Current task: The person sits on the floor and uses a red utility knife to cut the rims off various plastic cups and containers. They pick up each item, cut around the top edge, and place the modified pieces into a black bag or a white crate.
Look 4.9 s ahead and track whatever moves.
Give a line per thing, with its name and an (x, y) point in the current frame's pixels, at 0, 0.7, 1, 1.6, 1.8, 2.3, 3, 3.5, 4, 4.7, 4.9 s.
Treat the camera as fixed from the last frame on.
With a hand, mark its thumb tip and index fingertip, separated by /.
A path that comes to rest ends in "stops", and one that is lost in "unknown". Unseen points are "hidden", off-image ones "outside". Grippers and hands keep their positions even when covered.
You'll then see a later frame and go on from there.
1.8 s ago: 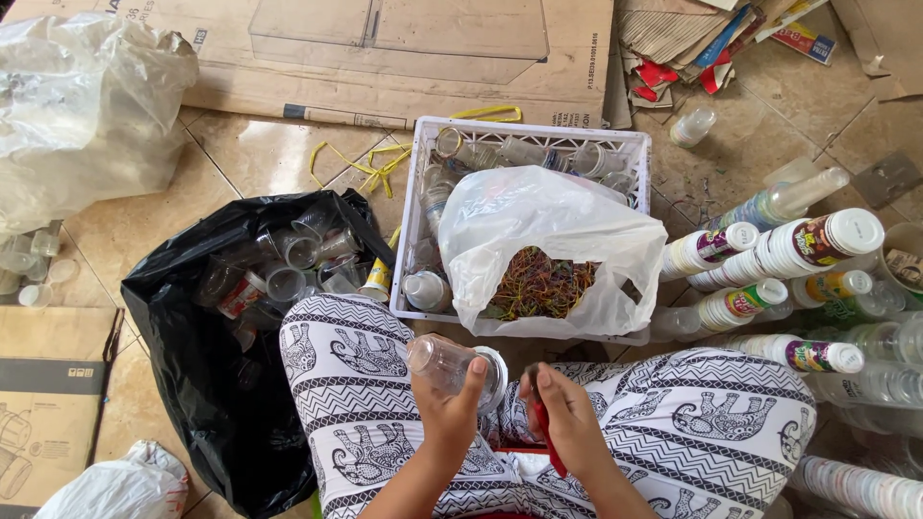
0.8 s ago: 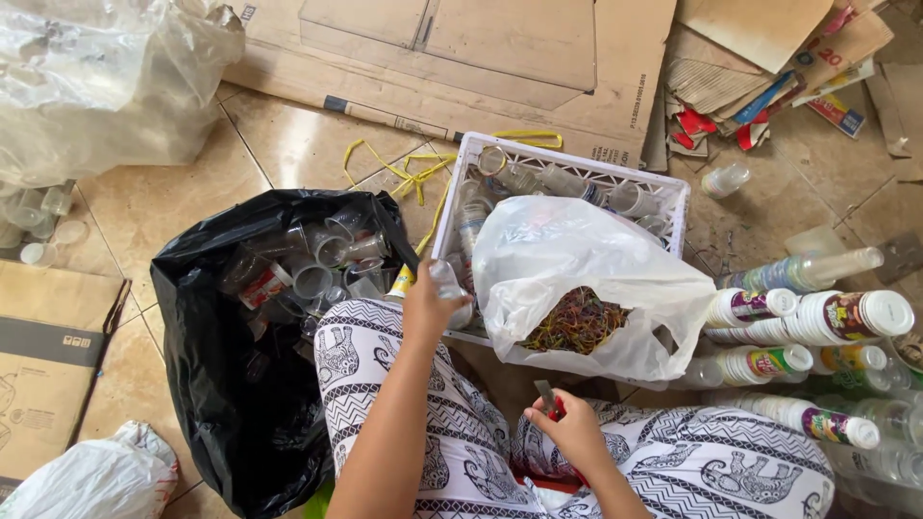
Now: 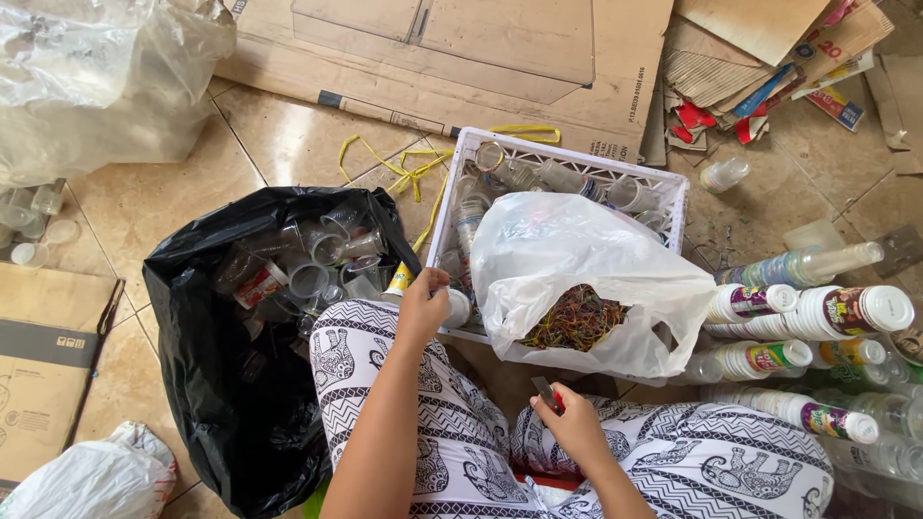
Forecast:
red utility knife: (554, 404) (554, 408) (573, 404) (582, 407) (582, 408) (580, 408) (581, 413) (580, 414) (581, 407) (597, 389) (594, 387)
black garbage bag: (254, 346) (254, 346) (254, 346) (286, 333) (275, 336) (260, 351) (280, 345) (261, 353) (264, 334) (264, 341) (264, 341)
bunch of clear plastic cups: hidden hidden hidden hidden hidden hidden hidden hidden (331, 464) (365, 461) (349, 449)
left hand: (442, 294)/(447, 279) (369, 400)/(376, 385) (298, 341)/(247, 325) (221, 299)/(222, 293) (181, 323)/(192, 301) (284, 280)/(245, 245) (310, 264)/(311, 258) (256, 250)/(263, 259) (263, 293)/(255, 269) (377, 445)/(338, 488) (400, 433)/(331, 471)
right hand: (534, 400)/(544, 414) (538, 411)/(547, 413) (554, 410)/(560, 408) (565, 411)/(570, 412) (564, 414)/(570, 414) (564, 415)/(570, 412) (566, 420)/(570, 419) (565, 419)/(572, 419) (569, 415)/(573, 411) (582, 395)/(585, 391) (578, 393)/(580, 387)

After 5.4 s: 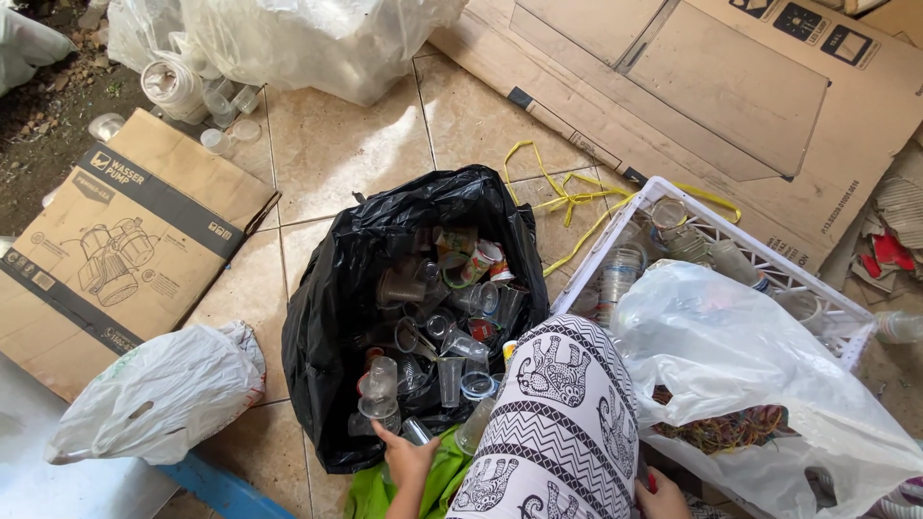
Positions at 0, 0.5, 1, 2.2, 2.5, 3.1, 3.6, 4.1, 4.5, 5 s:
red utility knife: (649, 480) (645, 481) (647, 482) (642, 478) (652, 487) outside outside outside outside outside
clear plastic cup with yellow rim: hidden hidden hidden (428, 400) (484, 415) (633, 502) (623, 503) (632, 504) (648, 479) (686, 458)
left hand: (434, 442)/(369, 421) (420, 429)/(368, 393) (431, 396)/(421, 380) (401, 400)/(442, 385) (507, 451)/(493, 380) outside/(638, 458) outside/(623, 451) (618, 477)/(649, 489) (609, 441)/(594, 408) (534, 407)/(536, 376)
right hand: (634, 482)/(634, 473) (630, 482)/(633, 475) (631, 482)/(634, 475) (625, 479)/(627, 482) (631, 482)/(631, 486) outside/(671, 481) outside/(669, 495) outside/(666, 515) outside/(673, 516) (697, 517)/(693, 499)

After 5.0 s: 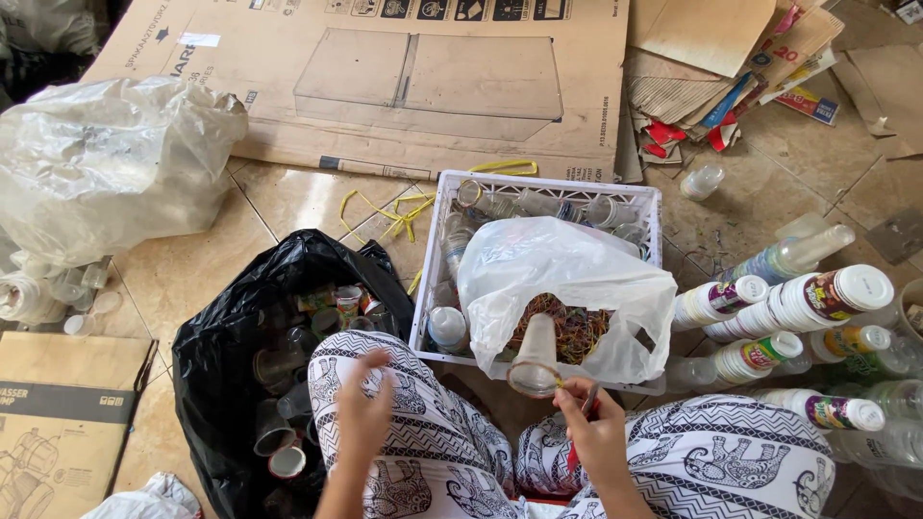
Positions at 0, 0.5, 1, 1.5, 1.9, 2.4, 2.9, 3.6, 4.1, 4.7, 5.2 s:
red utility knife: (581, 425) (580, 424) (552, 455) (567, 435) (570, 443) (565, 454) (559, 462) (558, 464) (567, 451) (591, 436) (592, 434)
clear plastic cup with yellow rim: (537, 358) (520, 360) (504, 366) (519, 378) (519, 382) (513, 372) (509, 374) (507, 374) (518, 376) (435, 297) (441, 314)
left hand: (394, 380)/(385, 356) (501, 412)/(498, 403) (490, 400)/(488, 386) (500, 399)/(498, 390) (500, 398)/(496, 390) (498, 398)/(491, 391) (507, 410)/(497, 409) (509, 411)/(500, 409) (496, 398)/(493, 385) (426, 331)/(429, 331) (441, 355)/(431, 346)
right hand: (559, 397)/(557, 386) (547, 410)/(548, 403) (548, 396)/(535, 403) (548, 400)/(546, 396) (554, 394)/(546, 395) (555, 396)/(543, 396) (554, 395)/(539, 408) (550, 398)/(540, 409) (565, 391)/(549, 400) (606, 380)/(589, 382) (603, 382)/(588, 382)

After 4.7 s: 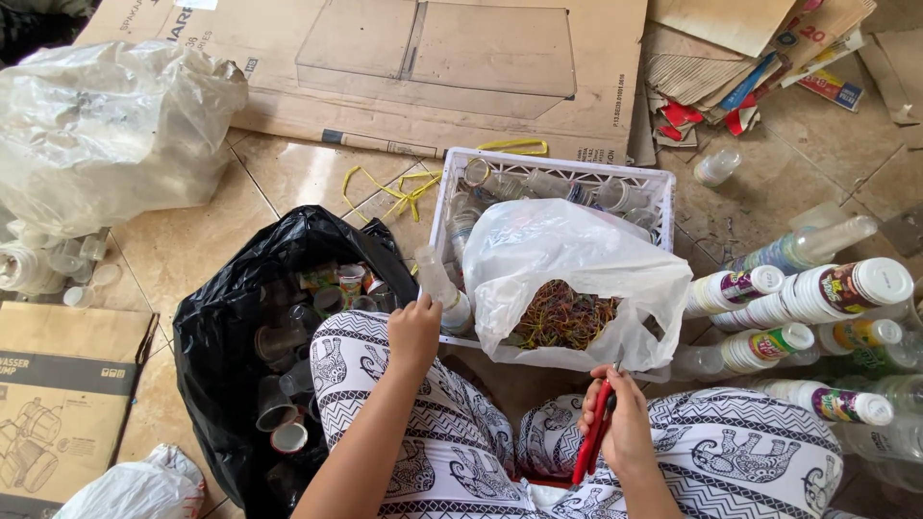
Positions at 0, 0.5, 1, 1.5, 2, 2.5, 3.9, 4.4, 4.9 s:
red utility knife: (594, 427) (595, 425) (594, 423) (590, 421) (611, 425) (601, 397) (577, 438) (571, 430) (585, 440)
clear plastic cup with yellow rim: (438, 281) (444, 299) (449, 307) (456, 312) stops
clear ribbed plastic cup: hidden hidden hidden hidden hidden hidden (369, 380) (514, 386) (516, 369)
left hand: (429, 316)/(431, 316) (444, 340)/(433, 331) (436, 325)/(431, 288) (441, 327)/(446, 294) (428, 349)/(394, 317) (335, 472)/(292, 474) (342, 366)/(386, 348) (488, 353)/(540, 366) (492, 353)/(525, 349)
right hand: (611, 371)/(593, 373) (609, 372)/(592, 372) (605, 372)/(590, 373) (602, 370)/(587, 373) (613, 376)/(606, 378) (587, 381)/(586, 383) (557, 393)/(554, 394) (554, 397)/(549, 392) (593, 397)/(586, 388)

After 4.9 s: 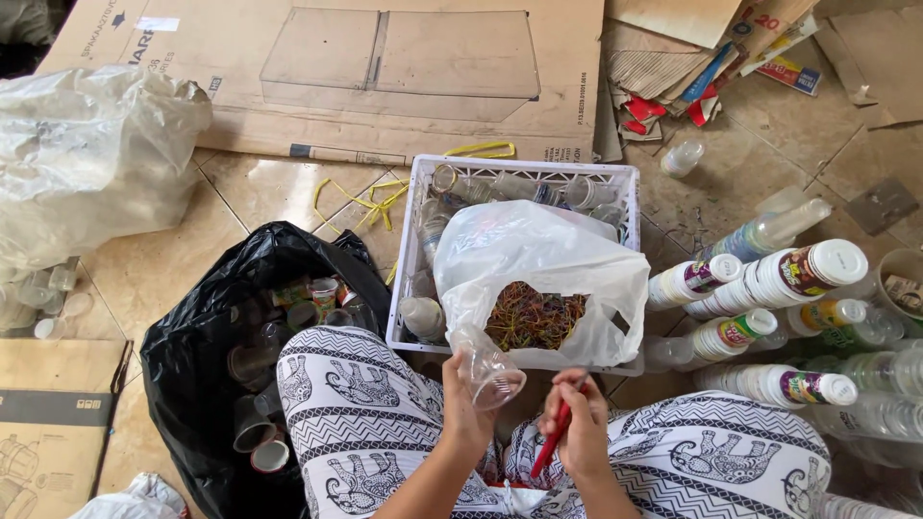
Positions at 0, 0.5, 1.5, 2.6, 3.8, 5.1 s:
red utility knife: (554, 432) (529, 451) (535, 451) (553, 424) (688, 339) hidden
clear ribbed plastic cup: (486, 368) (481, 361) (480, 362) (410, 304) (433, 311) (433, 311)
left hand: (457, 353)/(493, 347) (484, 359)/(443, 332) (475, 349)/(456, 338) (434, 312)/(370, 292) (363, 379)/(330, 349) (342, 464)/(326, 463)
right hand: (560, 390)/(553, 382) (518, 408)/(508, 402) (519, 408)/(510, 404) (555, 383)/(546, 378) (680, 349)/(699, 337) unknown

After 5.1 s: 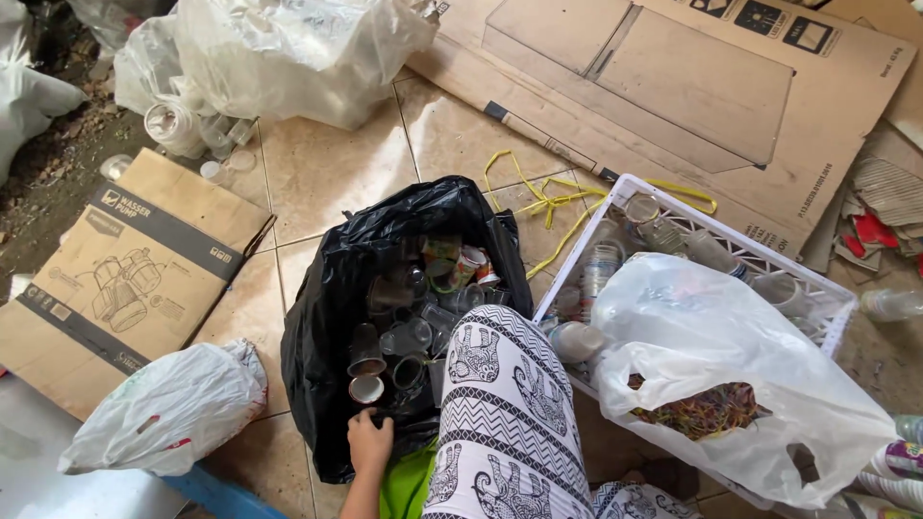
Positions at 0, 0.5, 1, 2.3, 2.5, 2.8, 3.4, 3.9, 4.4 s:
white cup with red label: (366, 388) (366, 388) (370, 386) outside outside outside outside outside outside
left hand: (388, 420)/(371, 411) (363, 398)/(359, 418) (352, 392)/(346, 404) (752, 503)/(733, 499) (749, 505)/(734, 494) (734, 496)/(721, 483) (712, 483)/(700, 472) (704, 469)/(724, 449) (686, 460)/(714, 424)

